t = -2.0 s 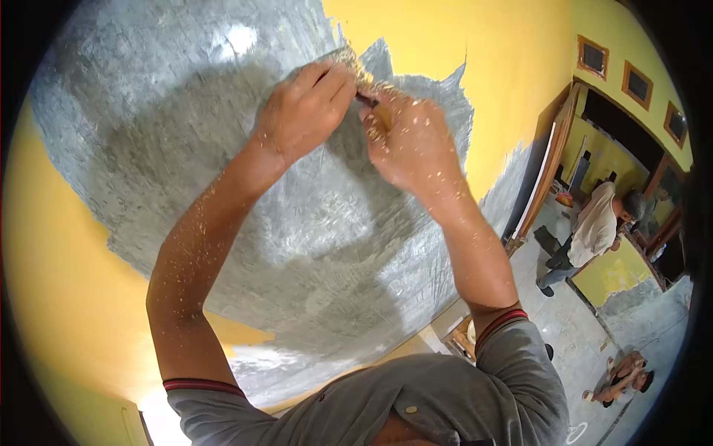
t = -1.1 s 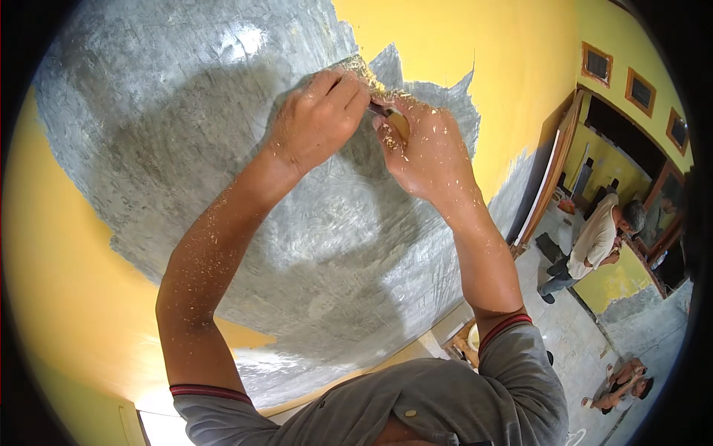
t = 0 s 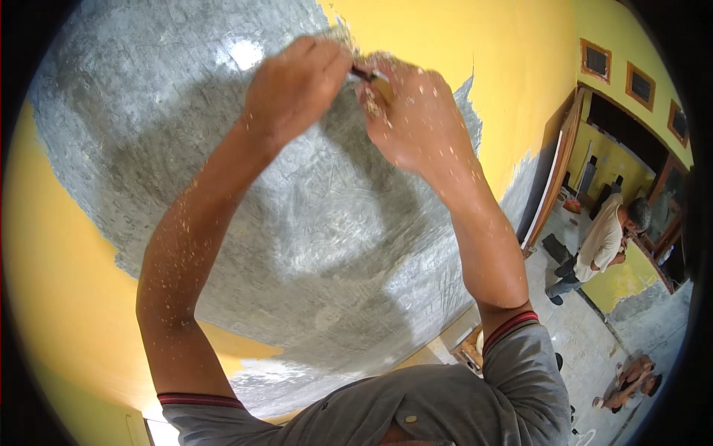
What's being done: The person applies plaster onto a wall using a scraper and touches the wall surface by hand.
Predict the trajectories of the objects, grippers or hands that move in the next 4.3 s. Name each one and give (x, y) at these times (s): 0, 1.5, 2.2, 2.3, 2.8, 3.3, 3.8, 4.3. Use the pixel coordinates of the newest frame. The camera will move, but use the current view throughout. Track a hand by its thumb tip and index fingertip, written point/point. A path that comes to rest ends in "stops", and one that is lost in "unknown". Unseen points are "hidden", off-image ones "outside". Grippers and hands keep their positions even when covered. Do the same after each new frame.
metal scraper with wooden handle: (355, 67) (352, 62) (333, 21) (345, 41) (335, 22) (346, 41) (336, 4) outside
left hand: (335, 69)/(336, 65) (325, 59)/(330, 54) (306, 28)/(318, 20) (310, 47)/(324, 38) (304, 28)/(317, 21) (318, 46)/(326, 41) (288, 20)/outside (280, 4)/outside
right hand: (368, 92)/(368, 75) (361, 78)/(359, 58) (352, 45)/(351, 30) (362, 62)/(362, 48) (356, 47)/(354, 34) (362, 64)/(359, 45) (348, 19)/(347, 1) (345, 11)/outside

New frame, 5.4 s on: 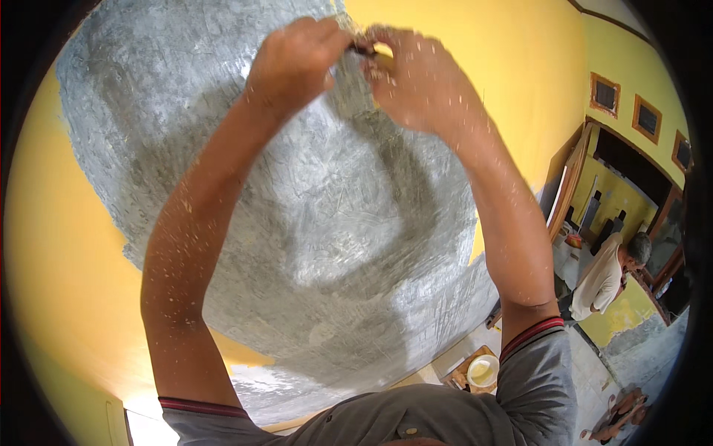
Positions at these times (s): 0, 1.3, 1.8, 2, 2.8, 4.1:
metal scraper with wooden handle: (355, 46) (411, 266) (309, 48) (377, 247) (446, 333) (423, 250)
left hand: (316, 43)/(349, 26) (315, 369)/(280, 341) (314, 355)/(273, 338) unknown
right hand: (369, 61)/(368, 44) (410, 286)/(413, 269) (315, 86)/(329, 58) (374, 274)/(377, 251) (448, 348)/(449, 333) (429, 274)/(430, 246)

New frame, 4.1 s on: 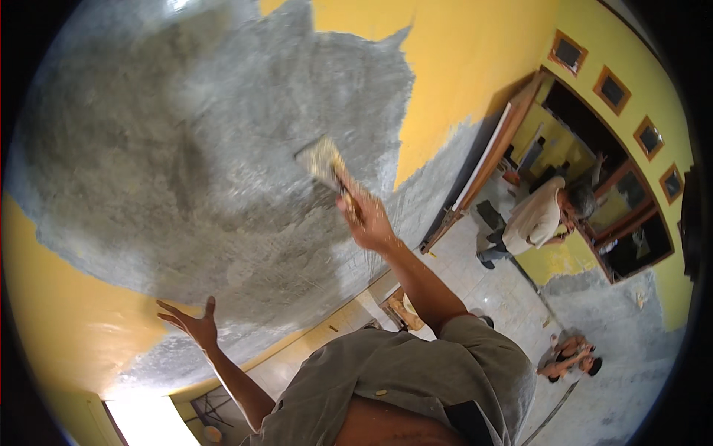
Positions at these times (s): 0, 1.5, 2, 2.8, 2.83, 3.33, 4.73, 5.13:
metal scraper with wooden handle: (333, 175) (291, 41) (288, 49) (283, 44) (285, 37) (287, 47) outside outside
left hand: (213, 297)/(158, 300) (218, 277)/(154, 302) stops
right hand: (340, 202)/(340, 171) (290, 64)/(299, 39) (286, 75)/(299, 50) (280, 67)/(293, 40) (283, 61)/(296, 34) (286, 64)/(301, 39) (292, 9)/outside (282, 2)/outside

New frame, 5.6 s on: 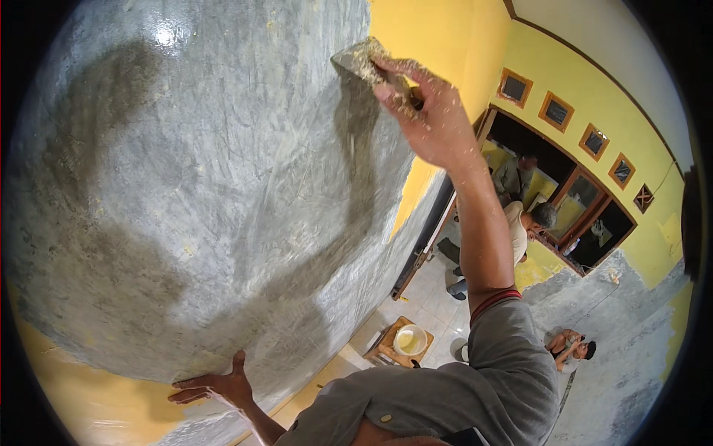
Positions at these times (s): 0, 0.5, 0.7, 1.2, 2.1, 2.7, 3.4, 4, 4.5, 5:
metal scraper with wooden handle: (373, 67) (368, 66) (372, 57) (373, 13) outside outside (406, 263) (402, 320) (386, 306) (390, 310)
right hand: (372, 84)/(379, 56) (372, 89)/(377, 69) (372, 70)/(376, 49) (375, 32)/(381, 12) outside outside outside (391, 331)/(388, 322) (383, 313)/(382, 303) (380, 346)/(376, 338)

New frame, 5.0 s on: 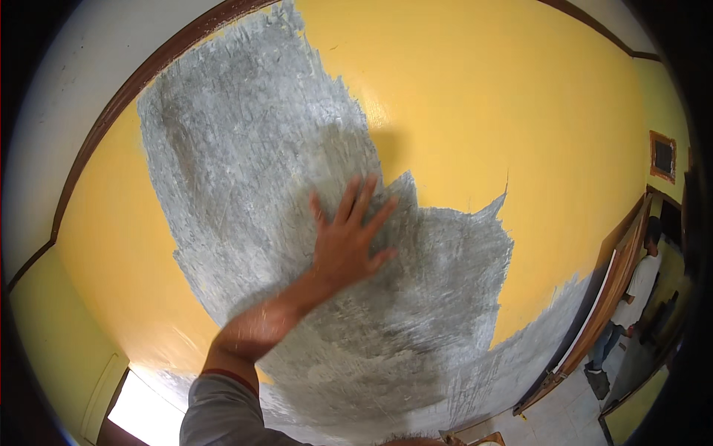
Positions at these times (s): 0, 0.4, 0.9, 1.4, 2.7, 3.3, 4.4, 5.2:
metal scraper with wooden handle: (460, 416) (462, 420) (426, 313) (404, 203) (401, 218) (401, 206) (402, 193) (396, 176)
left hand: (393, 256)/(393, 205) (324, 351)/(300, 313) (313, 356)/(280, 325) (312, 359)/(268, 334) stops
right hand: (436, 443)/(439, 435) (453, 424)/(458, 417) (424, 324)/(429, 306) (407, 236)/(414, 210) (401, 232)/(412, 210) (402, 224)/(413, 205) (404, 216)/(418, 199) (395, 202)/(411, 181)

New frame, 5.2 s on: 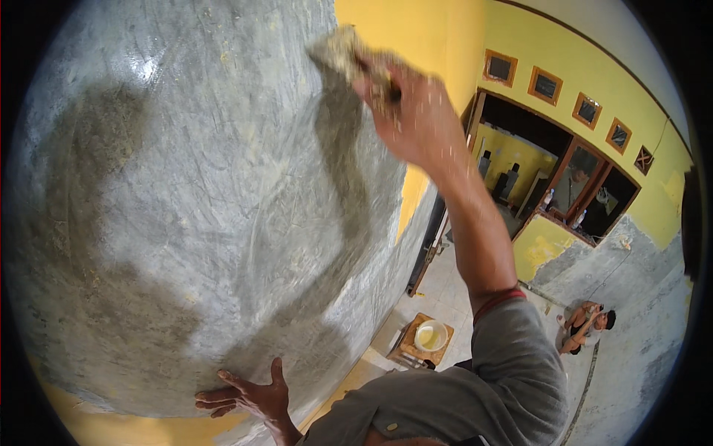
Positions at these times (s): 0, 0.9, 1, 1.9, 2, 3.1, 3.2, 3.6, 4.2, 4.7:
metal scraper with wooden handle: (351, 60) (347, 209) (362, 256) outside outside (328, 166) (327, 141) (342, 125) (354, 118) (361, 119)
left hand: (276, 357)/(217, 370) (272, 354)/(209, 364) (271, 353)/(204, 359) (262, 327)/(184, 330) (261, 324)/(185, 330) (333, 223)/(351, 200) (318, 193)/(337, 171) (316, 140)/(343, 119) (324, 120)/(342, 108) (335, 117)/(336, 113)
right hand: (360, 90)/(365, 67) (351, 223)/(351, 196) (361, 264)/(361, 244) outside outside (351, 212)/(341, 179) (342, 186)/(336, 152) (356, 168)/(349, 143) (370, 152)/(366, 143) (381, 144)/(372, 130)

